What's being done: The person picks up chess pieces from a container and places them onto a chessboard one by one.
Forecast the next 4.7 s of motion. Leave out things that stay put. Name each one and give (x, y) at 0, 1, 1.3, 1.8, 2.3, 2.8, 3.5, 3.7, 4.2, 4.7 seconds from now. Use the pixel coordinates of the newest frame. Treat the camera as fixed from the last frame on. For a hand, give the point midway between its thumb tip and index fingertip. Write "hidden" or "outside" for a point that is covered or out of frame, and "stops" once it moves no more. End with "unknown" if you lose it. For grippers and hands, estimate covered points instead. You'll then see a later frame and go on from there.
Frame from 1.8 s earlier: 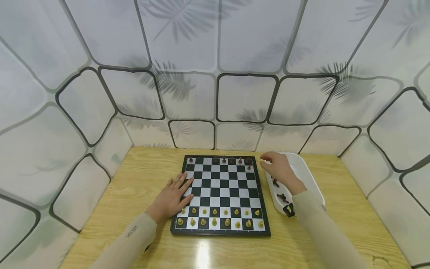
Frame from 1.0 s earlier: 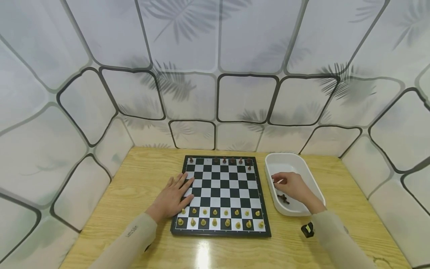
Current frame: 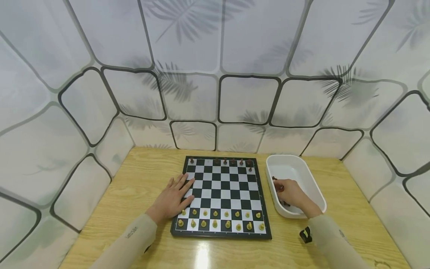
dark brown chess pawn: hidden hidden hidden hidden (276, 184) (276, 173) (256, 162) (253, 161) (246, 163) (242, 165)
right hand: (275, 189) (277, 198) (277, 197) (275, 196) (277, 186) (276, 173) (256, 162) (252, 161) (246, 164) (243, 165)

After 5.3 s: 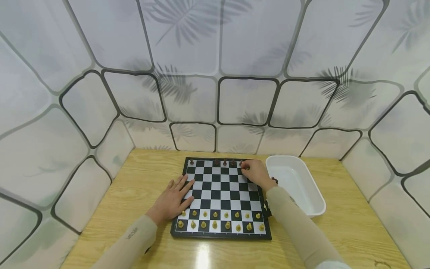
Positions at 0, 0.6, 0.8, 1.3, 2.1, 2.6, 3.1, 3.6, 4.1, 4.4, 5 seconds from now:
right hand: (242, 169) (241, 170) (241, 170) (241, 170) (260, 166) (274, 178) (273, 184) (272, 183) (271, 183) (271, 182) (272, 178)

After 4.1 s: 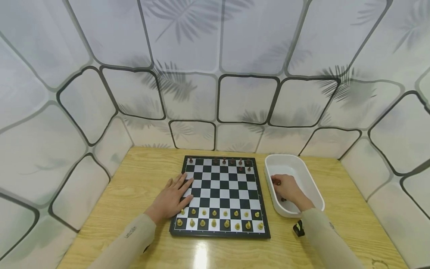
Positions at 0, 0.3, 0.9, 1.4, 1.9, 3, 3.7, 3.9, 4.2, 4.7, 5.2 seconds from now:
dark brown chess knight: hidden (276, 182) (274, 180) (273, 175) (269, 166) (243, 158) (227, 154) (222, 153) (214, 152) (203, 152) (198, 154)
right hand: (270, 182) (270, 181) (271, 177) (271, 172) (267, 165) (242, 157) (225, 154) (218, 154) (211, 152) (200, 152) (195, 154)

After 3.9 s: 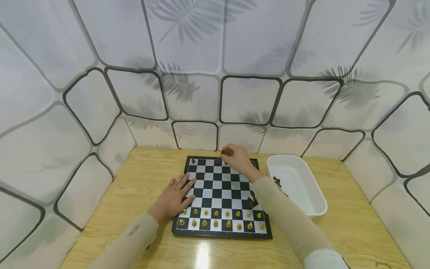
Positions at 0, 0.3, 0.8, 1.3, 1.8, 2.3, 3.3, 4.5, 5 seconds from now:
dark brown chess knight: (224, 153) (216, 152) (205, 152) (200, 155) (200, 157) (201, 159) stops
right hand: (220, 154) (213, 153) (203, 152) (197, 155) (197, 158) (200, 161) (201, 161) (201, 156) (224, 149)

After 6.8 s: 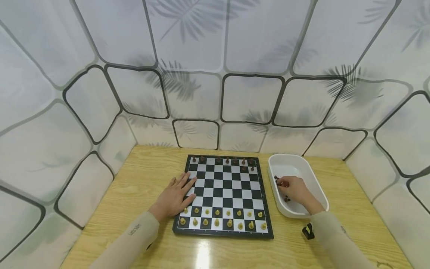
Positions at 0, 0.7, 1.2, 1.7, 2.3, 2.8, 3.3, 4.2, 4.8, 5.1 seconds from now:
dark brown chess pawn: hidden (279, 184) (278, 181) (275, 166) (250, 159) (242, 161) (237, 164) (235, 167) stops
right hand: (277, 185) (275, 187) (276, 182) (273, 165) (250, 160) (241, 162) (237, 163) (234, 167) stops

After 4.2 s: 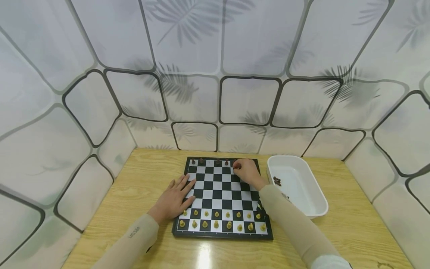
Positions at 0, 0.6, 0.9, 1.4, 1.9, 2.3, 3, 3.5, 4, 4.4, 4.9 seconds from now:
right hand: (233, 168) (233, 168) (233, 168) (233, 168) (246, 157) (270, 161) (281, 177) (279, 180) stops

